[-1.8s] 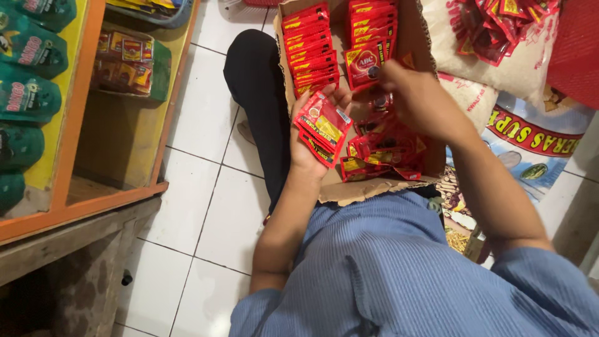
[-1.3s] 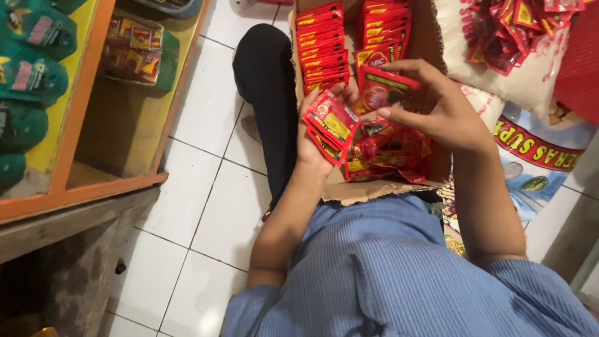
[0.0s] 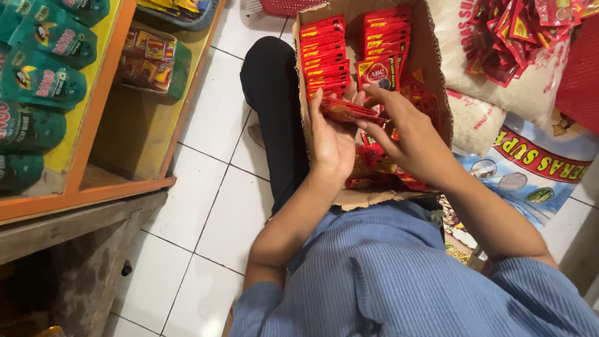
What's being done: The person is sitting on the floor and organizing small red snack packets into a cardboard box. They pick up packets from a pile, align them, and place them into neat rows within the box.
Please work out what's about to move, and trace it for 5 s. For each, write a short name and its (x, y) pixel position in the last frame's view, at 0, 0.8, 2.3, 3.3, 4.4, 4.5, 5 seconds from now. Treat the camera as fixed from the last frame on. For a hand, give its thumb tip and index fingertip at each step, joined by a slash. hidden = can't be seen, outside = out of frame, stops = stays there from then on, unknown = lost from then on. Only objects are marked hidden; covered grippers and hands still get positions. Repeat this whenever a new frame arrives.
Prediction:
stack of red ABC sachets: (350, 111) (360, 100) (335, 118) (351, 110) stops
left hand: (317, 98)/(335, 84) (325, 94)/(351, 84) (315, 113)/(312, 71) (331, 111)/(335, 71) (324, 111)/(327, 71) (326, 115)/(328, 74) (378, 133)/(388, 114)
right hand: (362, 128)/(369, 86) (364, 111)/(379, 76) (346, 139)/(364, 97) (337, 143)/(361, 94) (413, 84)/(407, 68) (431, 81)/(423, 67) (399, 147)/(390, 121)

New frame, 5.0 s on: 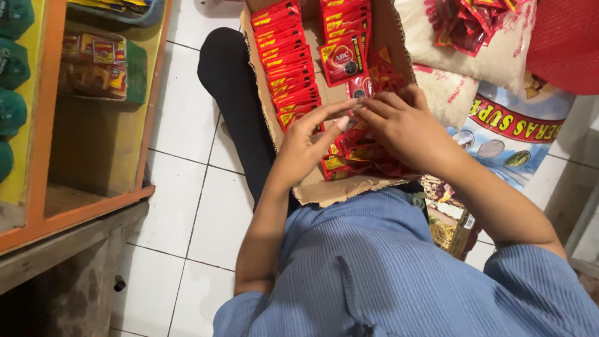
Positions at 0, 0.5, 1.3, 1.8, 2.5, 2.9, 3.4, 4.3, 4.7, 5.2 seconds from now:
small bunch of red ABC sachets: (367, 139) (372, 131) (348, 107) (343, 87) (336, 92) (319, 111) (308, 110) (303, 129) (286, 132) (261, 134)
left hand: (344, 123)/(353, 101) (338, 118)/(345, 101) (333, 115)/(337, 98) (321, 107)/(300, 84) (307, 103)/(293, 89) (326, 112)/(299, 91) (298, 103)/(297, 91) (334, 123)/(329, 85) (327, 128)/(326, 81) (267, 111)/(261, 81)
right hand: (370, 133)/(358, 107) (387, 130)/(384, 115) (358, 102)/(363, 83) (393, 74)/(399, 62) (397, 83)/(398, 64) (356, 123)/(359, 103) (365, 119)/(361, 101) (359, 113)/(353, 76) (356, 119)/(358, 95) (315, 130)/(304, 111)

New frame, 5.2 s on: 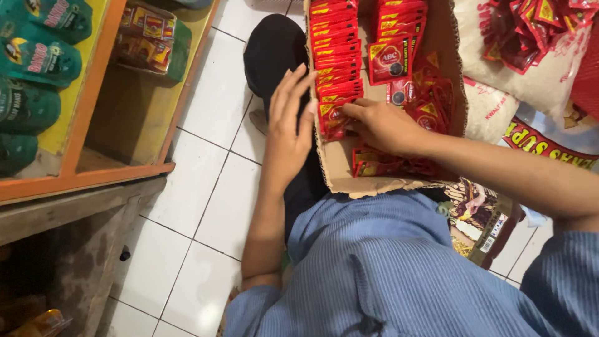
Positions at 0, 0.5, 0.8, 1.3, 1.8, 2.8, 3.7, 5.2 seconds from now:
small bunch of red ABC sachets: (338, 117) (325, 107) (327, 95) (371, 94) stops
left hand: (312, 101)/(311, 71) (319, 111)/(320, 78) (320, 112)/(319, 78) (322, 112)/(290, 65) (330, 84)/(328, 41) (334, 81)/(337, 38) (331, 84)/(333, 42) (331, 78)/(330, 39)
right hand: (350, 128)/(341, 108) (353, 123)/(345, 100) (355, 96)/(348, 75) (343, 87)/(337, 65) (341, 112)/(366, 35) (346, 112)/(362, 45) (359, 106)/(367, 42) (347, 112)/(365, 48)

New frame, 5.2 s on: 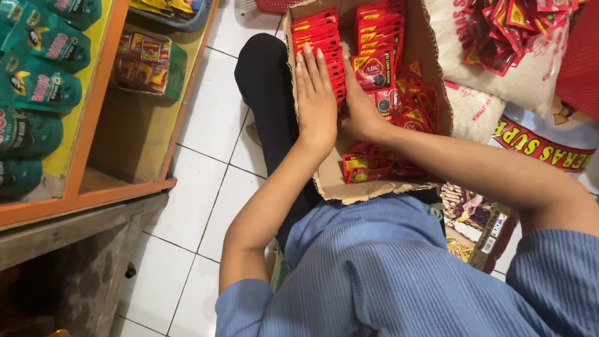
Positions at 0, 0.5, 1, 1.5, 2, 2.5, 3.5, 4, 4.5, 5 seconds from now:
thick bunch of red ABC sachets: (373, 163) (373, 163) (373, 163) (373, 163) (373, 163) (368, 157) (397, 115) (444, 96) (394, 100) (377, 113)
left hand: (321, 85)/(317, 49) (323, 83)/(317, 45) (322, 85)/(317, 45) (343, 107)/(336, 73) (321, 115)/(329, 99) (315, 111)/(322, 94) (384, 142)/(377, 107) (387, 168)/(394, 133) (363, 125)/(354, 94) (341, 116)/(336, 105)
right hand: (339, 118)/(352, 55) (340, 114)/(345, 45) (373, 102)/(368, 60) (407, 94)/(403, 65) (372, 154)/(362, 121) (381, 159)/(369, 146) (420, 103)/(416, 88) (456, 97)/(477, 84) (415, 109)/(425, 91) (395, 124)/(398, 101)

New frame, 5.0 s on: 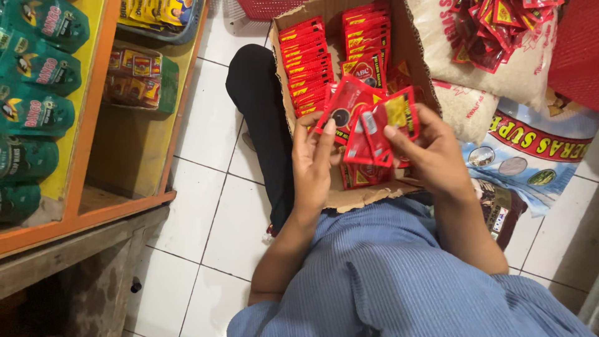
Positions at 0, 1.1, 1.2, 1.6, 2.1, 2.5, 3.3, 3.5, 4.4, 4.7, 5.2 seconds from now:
thick bunch of red ABC sachets: (367, 120) (384, 141) (380, 135) (365, 115) (364, 124) (385, 123) (355, 105) (357, 113) (359, 112) (362, 101) (378, 102)
left hand: (331, 124)/(327, 113) (323, 126)/(376, 131) (353, 139)/(366, 118) (365, 141)/(350, 109) (345, 130)/(331, 105) (318, 121)/(325, 104) (329, 115)/(316, 90) (328, 115)/(314, 93) (339, 117)/(323, 97) (313, 113)/(319, 95) (332, 119)/(344, 102)
right hand: (386, 130)/(388, 106) (396, 157)/(393, 140) (393, 148)/(391, 132) (382, 137)/(404, 91) (389, 139)/(394, 111) (432, 139)/(439, 130) (382, 135)/(386, 115) (393, 149)/(395, 137) (380, 123)/(382, 102) (400, 114)/(405, 94) (399, 104)/(387, 88)

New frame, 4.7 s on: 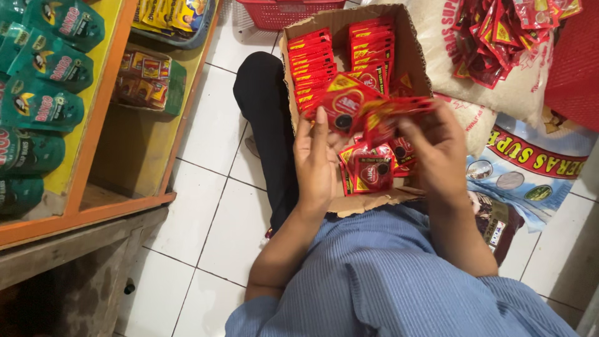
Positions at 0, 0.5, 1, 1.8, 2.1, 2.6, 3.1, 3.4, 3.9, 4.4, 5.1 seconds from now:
thick bunch of red ABC sachets: (368, 110) (382, 112) (390, 117) (362, 136) (371, 130) (377, 136) (354, 131) (355, 136) (341, 122) (340, 125) (329, 130)
left hand: (320, 120)/(326, 103) (338, 127)/(350, 111) (356, 130)/(351, 99) (330, 130)/(328, 100) (324, 122)/(352, 109) (338, 125)/(355, 111) (314, 120)/(336, 103) (324, 119)/(343, 106) (346, 141)/(337, 106) (332, 129)/(327, 103) (306, 131)/(275, 97)
right hand: (404, 124)/(409, 105) (402, 115)/(391, 100) (404, 114)/(409, 99) (373, 147)/(382, 138) (376, 147)/(393, 121) (368, 147)/(392, 119) (364, 138)/(377, 102) (363, 150)/(348, 110) (353, 136)/(342, 121) (346, 145)/(333, 124) (341, 145)/(334, 132)

